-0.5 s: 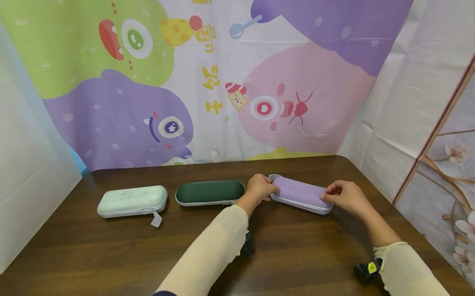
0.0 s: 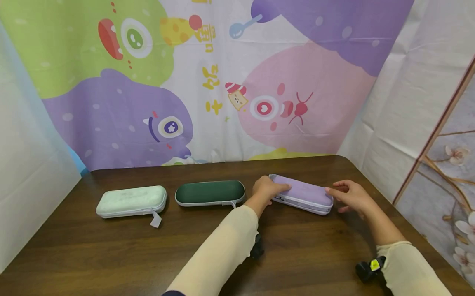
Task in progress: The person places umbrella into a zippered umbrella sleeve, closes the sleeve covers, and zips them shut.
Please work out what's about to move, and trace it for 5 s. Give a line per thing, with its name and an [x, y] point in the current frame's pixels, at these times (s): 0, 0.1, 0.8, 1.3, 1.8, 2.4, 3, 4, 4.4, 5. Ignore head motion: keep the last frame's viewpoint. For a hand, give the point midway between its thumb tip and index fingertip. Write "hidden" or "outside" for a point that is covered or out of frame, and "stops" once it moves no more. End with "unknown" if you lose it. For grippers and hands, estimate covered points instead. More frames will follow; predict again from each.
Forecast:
purple zippered umbrella case: [301, 194] [301, 194] [302, 196] [303, 181] [297, 175] [298, 187] [297, 185] [288, 185] stops
left hand: [277, 184] [278, 185] [276, 187] [283, 168] [277, 163] [279, 168] [282, 173] [273, 175] [275, 177] [272, 173]
right hand: [322, 185] [322, 185] [317, 192] [315, 184] [311, 179] [301, 183] [299, 182] [298, 174] [301, 176] [301, 178]

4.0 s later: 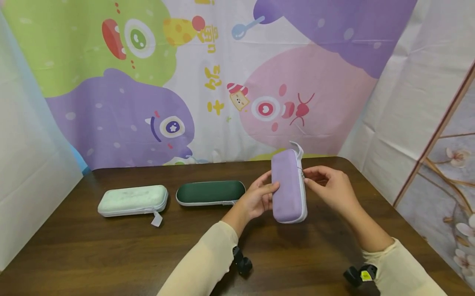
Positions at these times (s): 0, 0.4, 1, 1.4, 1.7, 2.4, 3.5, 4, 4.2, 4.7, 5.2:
purple zippered umbrella case: [289, 186] [290, 188] [287, 185] [284, 180] [285, 180] [277, 171] [272, 169] [273, 167] [274, 167] [285, 165] [285, 165]
left hand: [274, 175] [276, 177] [273, 174] [269, 170] [268, 170] [258, 164] [254, 166] [252, 163] [248, 161] [253, 165] [258, 165]
right hand: [299, 175] [302, 177] [302, 178] [303, 181] [305, 179] [303, 184] [287, 193] [289, 189] [294, 186] [318, 172] [320, 169]

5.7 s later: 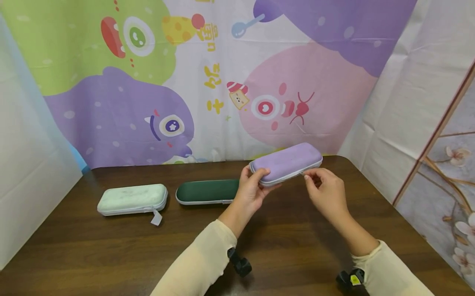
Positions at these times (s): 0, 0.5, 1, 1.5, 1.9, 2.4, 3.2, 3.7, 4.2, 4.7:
purple zippered umbrella case: [286, 164] [287, 166] [287, 167] [287, 170] [285, 177] [279, 182] [277, 184] [279, 190] [266, 176] [260, 172]
left hand: [260, 166] [263, 171] [263, 171] [266, 175] [275, 182] [266, 174] [261, 170] [264, 174] [249, 165] [244, 165]
right hand: [301, 175] [293, 176] [291, 180] [297, 176] [299, 172] [295, 176] [296, 181] [296, 177] [294, 181] [289, 187]

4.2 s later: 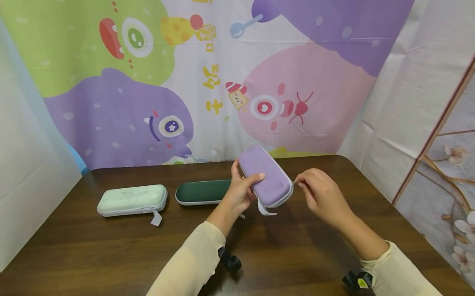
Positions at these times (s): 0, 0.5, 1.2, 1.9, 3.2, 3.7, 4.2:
purple zippered umbrella case: [266, 176] [259, 172] [261, 174] [266, 171] [295, 183] [296, 191] [294, 193]
left hand: [249, 165] [244, 165] [245, 170] [247, 165] [267, 185] [270, 188] [269, 192]
right hand: [293, 181] [288, 187] [278, 194] [292, 176] [316, 172] [309, 181] [308, 182]

